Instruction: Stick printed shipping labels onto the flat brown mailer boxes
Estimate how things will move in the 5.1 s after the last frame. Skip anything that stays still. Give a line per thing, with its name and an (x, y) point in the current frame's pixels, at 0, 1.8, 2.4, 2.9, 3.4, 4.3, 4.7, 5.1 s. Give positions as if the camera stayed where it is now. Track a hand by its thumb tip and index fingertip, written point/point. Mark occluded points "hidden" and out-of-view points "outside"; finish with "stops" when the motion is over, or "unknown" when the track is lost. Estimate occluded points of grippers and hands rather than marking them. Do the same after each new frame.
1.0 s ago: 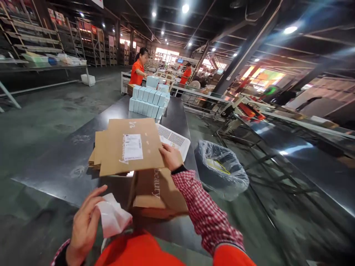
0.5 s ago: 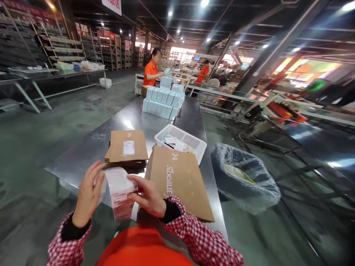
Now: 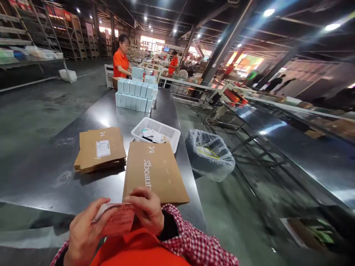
flat brown mailer box: (154, 171) hidden (101, 144) (101, 144) (101, 144) (101, 144) hidden hidden
flat brown mailer box: hidden (153, 174) (153, 174) (153, 174) (153, 174) (153, 171) (111, 141) (101, 148)
strip of shipping labels: (116, 219) (113, 211) (92, 215) (126, 218) (152, 222) (140, 213) (102, 208) (90, 204)
white printed shipping label: hidden hidden hidden hidden (155, 175) (155, 174) (113, 144) (101, 151)
left hand: (112, 211)/(110, 201) (93, 218)/(100, 212) (72, 210)/(58, 191) (123, 208)/(122, 200) (133, 217)/(140, 215) (131, 215)/(135, 217) (80, 207)/(90, 203) (67, 198)/(74, 190)

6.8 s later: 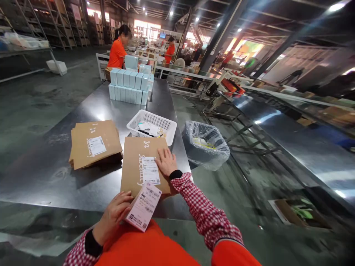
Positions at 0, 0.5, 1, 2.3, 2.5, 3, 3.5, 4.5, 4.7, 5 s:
flat brown mailer box: (147, 166) (150, 159) (92, 145) (92, 145) (92, 145) (92, 145) hidden hidden hidden hidden
flat brown mailer box: hidden (146, 168) (146, 168) (146, 168) (146, 168) (146, 170) (108, 141) (94, 147) stops
strip of shipping labels: (143, 207) (135, 208) (85, 218) (142, 214) (143, 213) (139, 212) (106, 196) (128, 207) (132, 215) (136, 216)
white printed shipping label: (150, 170) (150, 163) (93, 149) (93, 149) (93, 149) (93, 149) hidden hidden hidden hidden
white printed shipping label: hidden hidden hidden (152, 168) (149, 170) (149, 172) (113, 144) (96, 150) stops
white printed shipping label: hidden hidden hidden hidden hidden hidden hidden (147, 179) (160, 159) (147, 170)
left hand: (128, 210)/(133, 208) (121, 207)/(127, 210) (62, 209)/(75, 202) (128, 212)/(134, 208) (130, 211)/(135, 208) (126, 210)/(130, 212) (82, 204)/(90, 195) (115, 210)/(119, 206) (120, 213)/(127, 209) (128, 211)/(133, 210)
right hand: (155, 161)/(158, 153) (170, 155)/(170, 146) (103, 233)/(95, 191) (152, 164)/(154, 155) (148, 171)/(150, 154) (169, 165)/(167, 162) (135, 138)/(138, 130) (159, 167)/(157, 168) (160, 156)/(163, 149) (146, 171)/(149, 155)

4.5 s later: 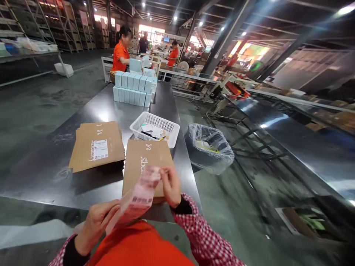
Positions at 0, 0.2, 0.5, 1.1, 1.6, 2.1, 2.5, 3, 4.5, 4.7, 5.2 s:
flat brown mailer box: (149, 164) (149, 164) (149, 164) (148, 170) (110, 142) (96, 145) (96, 145) (96, 145) hidden hidden hidden
flat brown mailer box: hidden hidden hidden hidden (148, 171) (148, 171) (148, 171) (148, 171) (110, 140) (99, 143) (99, 143)
strip of shipping labels: (131, 207) (134, 215) (138, 216) (137, 216) (120, 197) (107, 200) (117, 213) (144, 217) (104, 198) (92, 194) (118, 198)
white printed shipping label: (149, 180) (163, 160) (149, 171) (150, 173) (114, 143) (97, 147) (97, 147) (97, 147) hidden hidden hidden
white printed shipping label: hidden hidden hidden hidden hidden hidden hidden (156, 166) (113, 142) (102, 143) (102, 143)
left hand: (118, 209)/(122, 206) (122, 212)/(129, 209) (130, 211)/(135, 210) (126, 212)/(131, 212) (99, 207)/(108, 204) (107, 203)/(94, 180) (119, 195)/(117, 198) (124, 210)/(130, 205) (86, 198)/(96, 194) (70, 186)/(79, 182) (118, 198)/(116, 188)
right hand: (162, 168)/(160, 169) (163, 156)/(166, 150) (149, 172)/(152, 156) (172, 166)/(172, 165) (138, 137)/(142, 132) (112, 190)/(111, 182) (128, 194)/(126, 195) (160, 162)/(161, 155) (134, 142)/(140, 134) (103, 209)/(100, 176) (118, 201)/(119, 181)

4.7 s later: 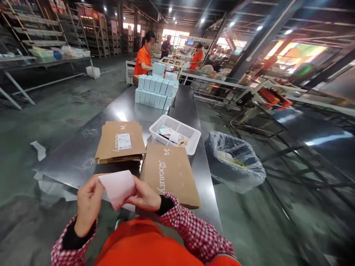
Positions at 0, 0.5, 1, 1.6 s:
strip of shipping labels: (118, 188) (140, 197) (148, 209) (157, 220)
left hand: (102, 177)/(108, 175) (139, 196)/(138, 187) (150, 193)/(145, 187) (152, 209)/(155, 215)
right hand: (127, 204)/(125, 172) (141, 200)/(141, 181) (158, 192)/(155, 193) (170, 178)/(169, 166)

